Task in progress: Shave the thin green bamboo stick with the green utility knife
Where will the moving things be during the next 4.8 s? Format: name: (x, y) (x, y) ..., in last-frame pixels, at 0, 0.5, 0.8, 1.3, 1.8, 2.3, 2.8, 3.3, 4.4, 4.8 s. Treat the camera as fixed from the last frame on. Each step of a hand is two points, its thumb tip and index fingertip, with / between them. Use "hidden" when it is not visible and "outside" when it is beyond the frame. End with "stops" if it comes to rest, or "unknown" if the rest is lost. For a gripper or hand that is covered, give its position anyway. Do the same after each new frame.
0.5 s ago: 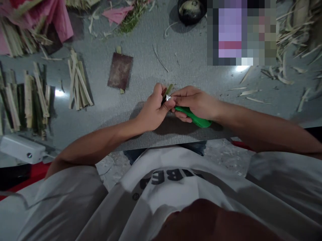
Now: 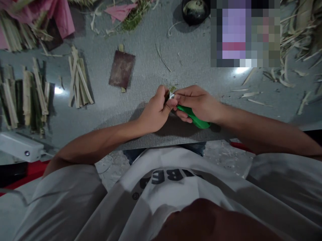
green utility knife: (190, 113) (191, 113) (192, 115) (191, 113) (190, 111) (194, 113) (195, 114) (192, 113) (194, 108) (193, 112)
left hand: (179, 103)/(167, 101) (178, 102)/(166, 100) (178, 103)/(166, 100) (177, 99)/(168, 100) (175, 98)/(169, 98) (177, 105)/(169, 101) (176, 105)/(169, 101) (178, 100)/(169, 99) (175, 98)/(167, 97) (178, 102)/(167, 99)
right hand: (163, 94)/(177, 109) (163, 95)/(177, 110) (162, 100)/(177, 111) (164, 91)/(177, 108) (163, 93)/(178, 106) (164, 102)/(180, 111) (166, 103)/(181, 111) (164, 98)/(178, 110) (165, 87)/(180, 105) (164, 97)/(179, 109)

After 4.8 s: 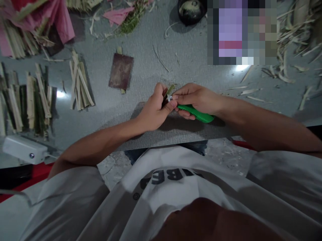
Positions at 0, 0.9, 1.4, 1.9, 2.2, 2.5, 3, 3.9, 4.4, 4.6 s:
thin green bamboo stick: (167, 94) (176, 89) (174, 87) (164, 78) (166, 78) (166, 76) (163, 81) (164, 85) stops
green utility knife: (192, 110) (201, 82) (202, 82) (193, 93) (195, 88) (198, 83) (194, 95) (197, 99) (192, 102) (192, 100)
left hand: (176, 102)/(166, 98) (173, 104)/(166, 97) (171, 102)/(164, 91) (170, 89)/(157, 89) (172, 83)/(158, 90) (172, 79)/(159, 88) (169, 91)/(160, 87) (167, 100)/(162, 90) (170, 92)/(161, 87) (170, 95)/(162, 88)
right hand: (163, 97)/(178, 108) (184, 70)/(188, 76) (190, 58)/(188, 72) (177, 85)/(178, 96) (187, 74)/(180, 97) (189, 63)/(183, 92) (175, 77)/(181, 91) (172, 75)/(184, 94) (172, 80)/(179, 95) (178, 74)/(180, 98)

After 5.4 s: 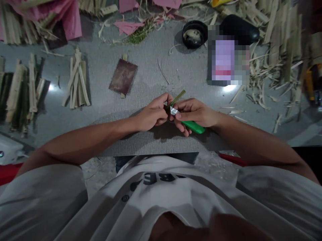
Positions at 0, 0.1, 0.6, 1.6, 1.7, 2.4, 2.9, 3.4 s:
left hand: (169, 120)/(167, 105) (177, 124)/(168, 108) (185, 120)/(167, 112) (187, 116)/(172, 115) (188, 117)/(171, 114) (186, 116)/(164, 108) (184, 119)/(164, 109) (179, 118)/(164, 108)
right hand: (171, 116)/(173, 120) (170, 116)/(173, 121) (170, 117)/(177, 121) (170, 109)/(177, 121) (169, 110)/(177, 120) (166, 108)/(178, 121) (167, 112)/(177, 122) (164, 114)/(178, 122)

